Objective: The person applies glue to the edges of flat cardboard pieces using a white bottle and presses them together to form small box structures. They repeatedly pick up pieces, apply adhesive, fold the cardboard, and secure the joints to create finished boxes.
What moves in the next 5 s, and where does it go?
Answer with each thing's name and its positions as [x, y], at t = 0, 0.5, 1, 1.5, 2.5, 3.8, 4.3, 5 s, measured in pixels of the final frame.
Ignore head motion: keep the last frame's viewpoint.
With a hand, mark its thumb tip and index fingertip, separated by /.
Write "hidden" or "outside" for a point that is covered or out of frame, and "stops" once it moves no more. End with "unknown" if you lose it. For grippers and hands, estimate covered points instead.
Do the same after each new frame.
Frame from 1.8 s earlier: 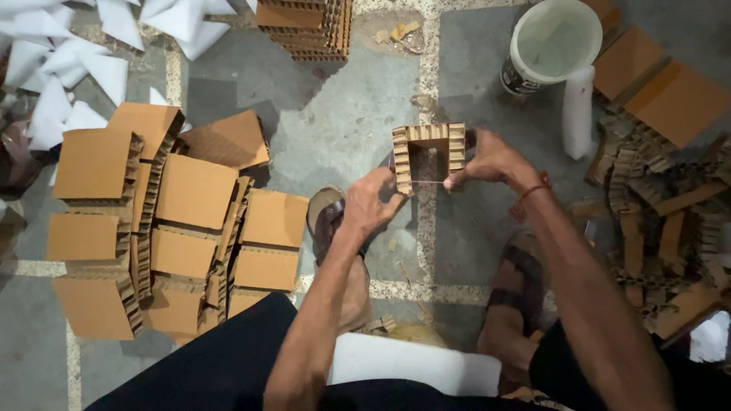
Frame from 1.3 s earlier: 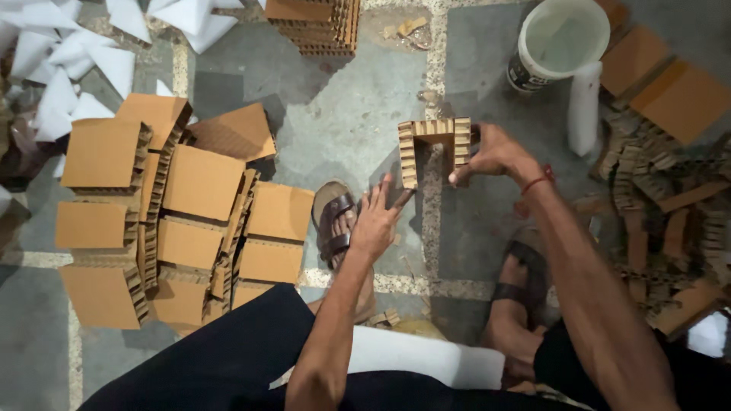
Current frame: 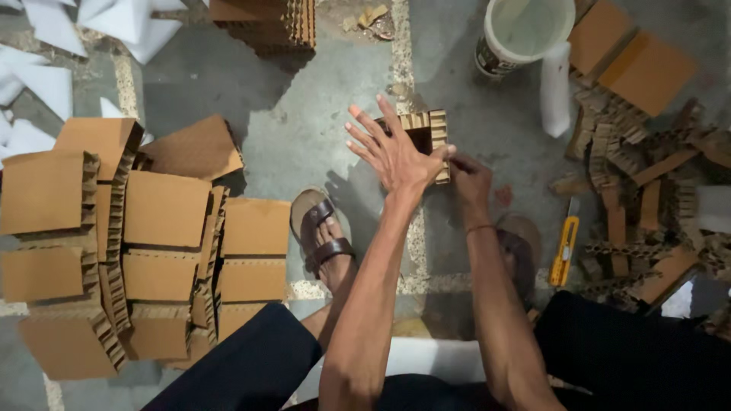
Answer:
folded honeycomb cardboard piece: [423, 135] [409, 144] [411, 150] [415, 157] [416, 143] [404, 128] outside outside
three-panel honeycomb cardboard strip: [601, 39] [601, 39] [601, 39] [601, 39] [601, 39] [601, 39] [601, 39] [583, 34]
left hand: [454, 150]/[374, 97] [364, 142]/[357, 125] [361, 146]/[366, 129] [358, 148]/[365, 139] [389, 132]/[362, 121] [393, 167]/[374, 150] [345, 149]/[341, 157] [382, 160]/[368, 155]
right hand: [448, 163]/[448, 156] [445, 127]/[443, 116] [441, 135]/[439, 121] [452, 139]/[446, 123] [441, 132]/[435, 141] [425, 185]/[439, 147] outside [644, 58]/[654, 72]

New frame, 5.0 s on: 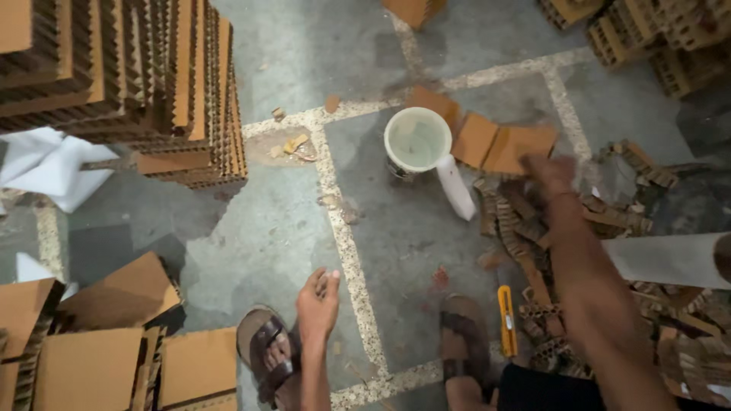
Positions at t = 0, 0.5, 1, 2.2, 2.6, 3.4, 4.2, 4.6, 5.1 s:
three-panel honeycomb cardboard strip: [476, 140] [460, 151] [357, 257] [368, 255] [373, 247] [355, 250] [347, 253] [346, 253] [348, 259]
left hand: [335, 275]/[321, 269] [299, 282]/[300, 272] [274, 299]/[273, 283] [341, 269]/[320, 255] [358, 264]/[329, 240] [381, 271]/[318, 266] [380, 277]/[300, 275] [376, 278]/[307, 274] [377, 283]/[302, 283]
right hand: [524, 157]/[535, 165] [430, 286]/[431, 236] [404, 244]/[415, 217] [388, 254]/[407, 229] [383, 257]/[406, 234] [371, 286]/[377, 265] [456, 270]/[462, 268] [466, 268]/[471, 268] [445, 268]/[439, 266]

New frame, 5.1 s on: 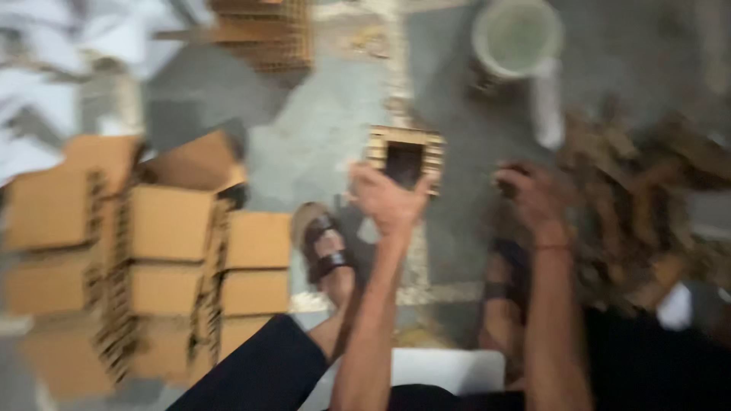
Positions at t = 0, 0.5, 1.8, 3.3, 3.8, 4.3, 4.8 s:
three-panel honeycomb cardboard strip: [405, 151] [395, 134] [396, 157] [403, 152] [401, 158] stops
yellow-green rubber band: hidden hidden [395, 186] [399, 190] stops
left hand: [432, 178]/[356, 164] [419, 161]/[355, 149] [336, 167]/[348, 143] [369, 192]/[357, 174] [375, 203]/[363, 201] [374, 220]/[371, 215] [385, 206]/[368, 209]
right hand: [508, 176]/[502, 174] [439, 140]/[438, 132] [436, 169]/[428, 160] [430, 184]/[426, 133] [427, 183]/[423, 139] stops

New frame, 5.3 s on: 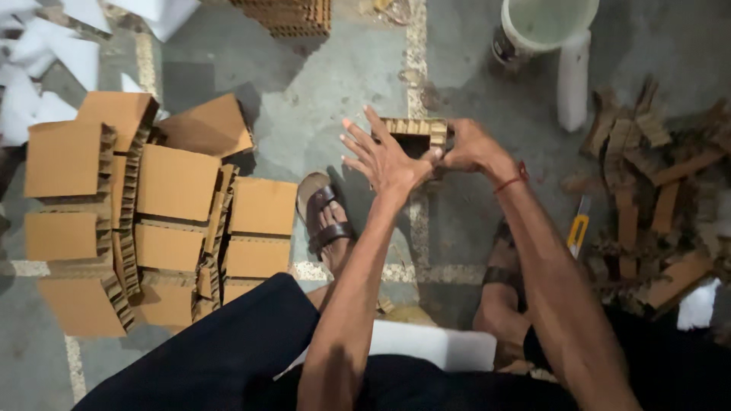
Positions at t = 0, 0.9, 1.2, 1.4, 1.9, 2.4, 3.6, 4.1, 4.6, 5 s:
three-panel honeycomb cardboard strip: [413, 136] [415, 150] [413, 149] [413, 148] [405, 142] [413, 163] [416, 162] stops
left hand: [438, 153]/[361, 108] [440, 162]/[362, 117] [438, 163]/[362, 117] [437, 163]/[360, 117] [409, 159]/[354, 129] [389, 170]/[376, 145] [394, 171]/[386, 179] [394, 172]/[386, 170] [394, 170]/[385, 156] [393, 169]/[385, 165]
right hand: [435, 166]/[436, 132] [440, 198]/[440, 141] [443, 200]/[438, 144] [449, 196]/[439, 163] [434, 186]/[443, 156] [456, 146]/[481, 121] [436, 151]/[458, 118] stops

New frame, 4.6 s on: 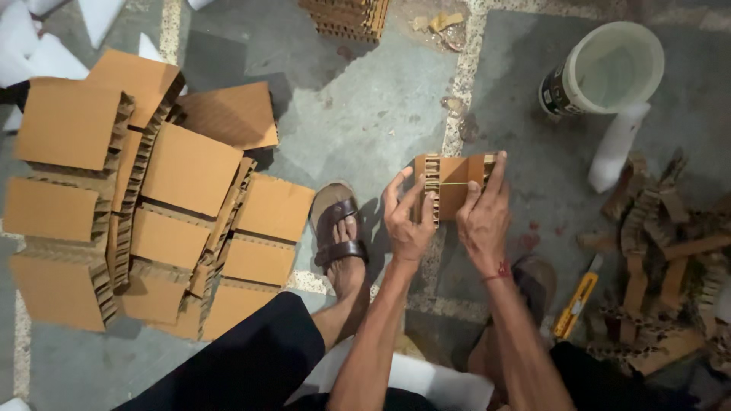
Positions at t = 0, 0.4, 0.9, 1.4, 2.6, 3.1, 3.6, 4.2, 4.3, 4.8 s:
three-panel honeycomb cardboard strip: [51, 210] [51, 210] [51, 210] [51, 210] [51, 210] [45, 218] [229, 182] [272, 179] [273, 183] [436, 139]
left hand: [429, 193]/[422, 177] [427, 192]/[419, 186] [424, 198]/[414, 191] [427, 196]/[401, 182] [412, 192]/[409, 189] [393, 197]/[392, 196] [406, 187]/[404, 185] [429, 200]/[424, 199] [431, 198]/[428, 195] [368, 190]/[419, 181]
right hand: [475, 180]/[506, 151] [472, 181]/[503, 151] [466, 199]/[507, 173] [474, 199]/[501, 175] [153, 237]/[178, 221] [46, 218]/[104, 222] [247, 182]/[267, 174] [260, 209]/[297, 150] [253, 218]/[295, 158] [418, 167]/[474, 156]

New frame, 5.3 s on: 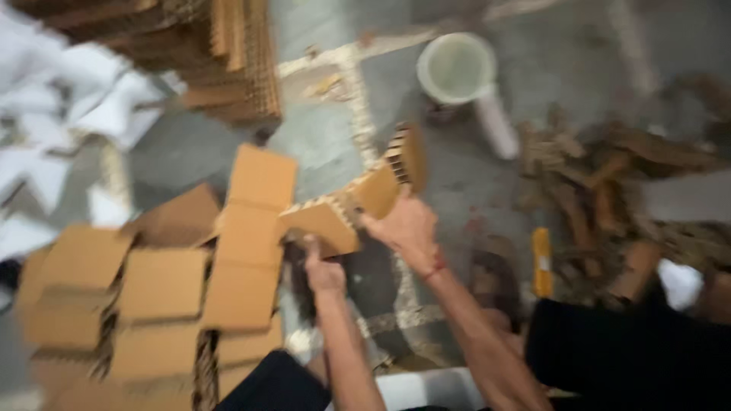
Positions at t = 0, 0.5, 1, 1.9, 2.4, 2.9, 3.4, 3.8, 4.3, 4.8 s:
three-panel honeycomb cardboard strip: [371, 192] [391, 198] [354, 196] [368, 191] [376, 186] [389, 182] [388, 175] [394, 190] [386, 175] [388, 185]
white foam glue applicator stick: [496, 123] [496, 123] [496, 123] [487, 43] outside [516, 107] [422, 190] [393, 148] [417, 169] [423, 195]
left hand: [312, 234]/[318, 223] [325, 246]/[325, 228] [295, 233]/[286, 228] [311, 217]/[306, 215] [322, 214]/[320, 210] [334, 216]/[331, 208] stops
right hand: [363, 208]/[408, 192] [370, 228]/[402, 197] [409, 196]/[410, 203] [477, 53]/[491, 45] outside [521, 93]/[515, 102] [398, 202]/[412, 184] [373, 156]/[389, 145] [402, 181]/[411, 166] [412, 212]/[420, 183]

